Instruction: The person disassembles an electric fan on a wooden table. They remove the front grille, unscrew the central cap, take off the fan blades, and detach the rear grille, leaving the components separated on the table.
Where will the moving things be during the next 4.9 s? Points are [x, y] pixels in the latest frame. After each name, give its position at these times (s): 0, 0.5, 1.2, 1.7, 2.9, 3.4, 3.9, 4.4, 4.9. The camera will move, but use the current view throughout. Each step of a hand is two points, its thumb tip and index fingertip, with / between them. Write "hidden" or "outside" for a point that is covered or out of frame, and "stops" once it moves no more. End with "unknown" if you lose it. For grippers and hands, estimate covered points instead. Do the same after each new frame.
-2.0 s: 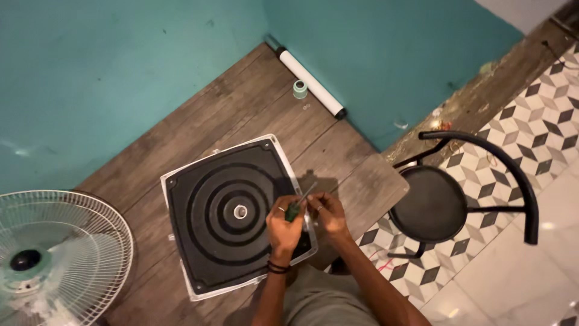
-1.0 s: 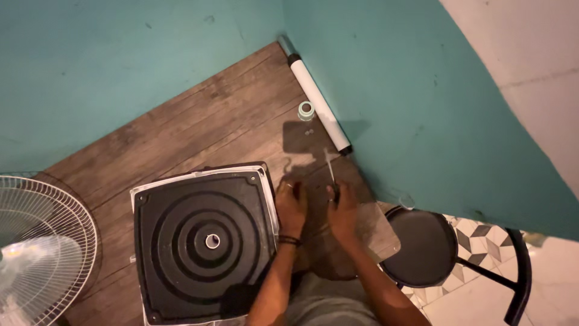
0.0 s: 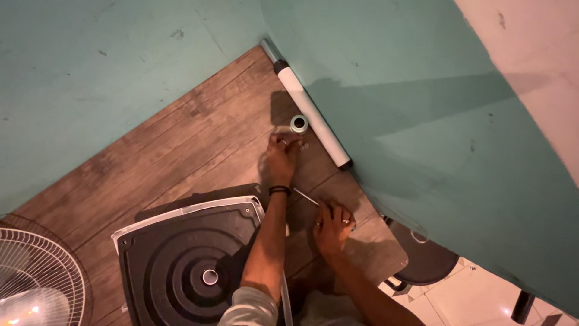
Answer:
green-handled screwdriver: [320, 206] [320, 205] [320, 205] [321, 206] [312, 215] [308, 228] stops
left hand: [298, 144]/[296, 138] [298, 144]/[297, 137] [298, 144]/[298, 137] [292, 141]/[290, 137] [195, 325]/[188, 316] outside [130, 295]/[139, 286] [132, 311]/[133, 299] [139, 306]/[139, 296]
right hand: [319, 219]/[321, 200] [320, 213]/[320, 197] [318, 216]/[319, 197] [320, 216]/[321, 198] [309, 228]/[312, 209] [285, 245]/[286, 232] [268, 249]/[281, 241] [261, 273]/[273, 257] [268, 266]/[279, 251]

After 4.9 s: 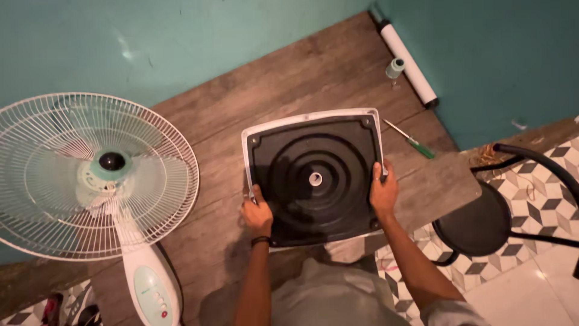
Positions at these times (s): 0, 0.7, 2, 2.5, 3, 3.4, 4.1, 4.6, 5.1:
white fan base cover: [315, 177] [310, 188] [296, 111] [281, 44] [293, 73] [298, 99] [306, 134] [307, 143] [309, 149]
black ringed base plate: [315, 180] [311, 190] [298, 127] [268, 72] hidden hidden hidden hidden hidden
left hand: [256, 186]/[248, 187] [249, 193]/[244, 188] [197, 99]/[216, 121] [162, 67]/[193, 62] [180, 94]/[208, 85] [202, 119]/[223, 102] [238, 151]/[242, 142] [242, 163]/[241, 149] [239, 174]/[241, 159]
right hand: [376, 164]/[382, 159] [374, 173]/[373, 163] [370, 48]/[366, 70] [380, 11]/[352, 5] [401, 41]/[357, 40] [406, 64]/[366, 68] [368, 109]/[357, 96] [365, 121]/[363, 107] [371, 132]/[368, 116]

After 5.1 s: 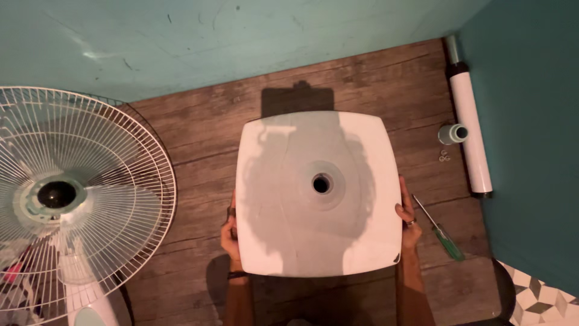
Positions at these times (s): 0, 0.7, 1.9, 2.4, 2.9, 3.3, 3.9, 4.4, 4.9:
white fan base cover: [318, 194] [317, 194] [317, 190] [311, 183] [278, 229] [250, 279] [237, 281] [291, 324] outside
left hand: [231, 219]/[237, 193] [227, 217]/[238, 198] [230, 208]/[235, 185] [233, 213]/[226, 185] [202, 248]/[207, 237] [172, 296]/[181, 284] [164, 305]/[163, 292] [130, 317]/outside outside
right hand: [398, 210]/[397, 178] [398, 205]/[397, 178] [395, 194]/[396, 173] [388, 193]/[397, 168] [361, 232]/[365, 205] [320, 282]/[326, 250] [307, 274]/[317, 250] [401, 295]/[375, 278] [537, 322]/outside

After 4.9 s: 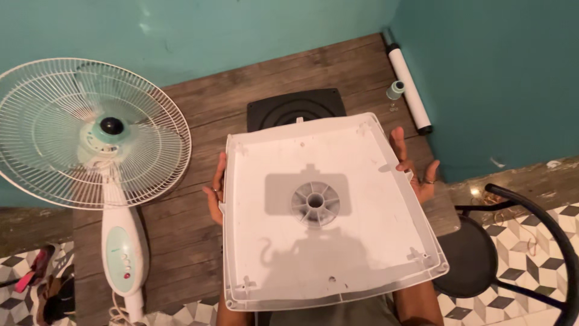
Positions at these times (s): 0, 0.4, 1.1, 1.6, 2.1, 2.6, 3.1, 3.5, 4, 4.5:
white fan base cover: [321, 208] [356, 177] [370, 133] [379, 107] [369, 124] [369, 109] [370, 9] [356, 10] [361, 1] outside
left hand: [218, 202]/[211, 178] [220, 177]/[243, 163] [388, 180]/[375, 203] [318, 163]/[294, 154] [312, 163]/[299, 159] [386, 157]/[385, 126] [376, 22]/outside outside outside outside
right hand: [437, 163]/[404, 178] [452, 133]/[427, 123] [455, 146]/[425, 137] [443, 163]/[422, 148] [437, 162]/[420, 156] [440, 107]/[415, 110] [410, 93]/[393, 92] [377, 97]/[362, 90] [360, 56]/[369, 51] [360, 52]/[378, 41]

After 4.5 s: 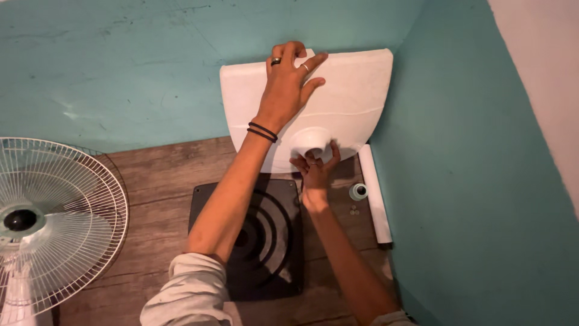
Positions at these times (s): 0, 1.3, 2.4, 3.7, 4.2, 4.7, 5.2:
black ringed base plate: [248, 238] [248, 238] [246, 232] [199, 289] [171, 315] [186, 305] [235, 286]
left hand: [323, 84]/[324, 56] [244, 207]/[233, 189] [274, 243]/[262, 205] [184, 278]/[191, 256] [157, 295]/[169, 267] [158, 249]/[168, 232] [186, 206]/[207, 194]
right hand: [309, 156]/[332, 144] [314, 184]/[324, 173] [246, 288]/[275, 252] outside/[236, 324] outside outside outside

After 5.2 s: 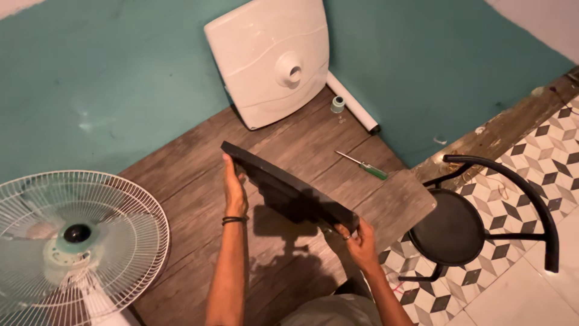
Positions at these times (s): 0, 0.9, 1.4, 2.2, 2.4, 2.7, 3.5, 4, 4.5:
black ringed base plate: [289, 187] [234, 178] [173, 141] [165, 114] [165, 110] [166, 109] [166, 110] [176, 117] [176, 117]
left hand: [224, 158]/[233, 154] [166, 207]/[170, 197] [109, 174]/[112, 169] [100, 129]/[117, 136] [103, 128]/[121, 136] [104, 129]/[120, 137] [110, 129]/[125, 136] [180, 189]/[180, 189] [234, 222]/[254, 218]
right hand: [339, 227]/[340, 219] [288, 161]/[287, 148] [218, 115]/[222, 103] [187, 137]/[212, 117] [167, 140]/[196, 112] [167, 141]/[192, 110] [169, 142]/[189, 105] [214, 177]/[217, 161] [191, 166]/[189, 158]

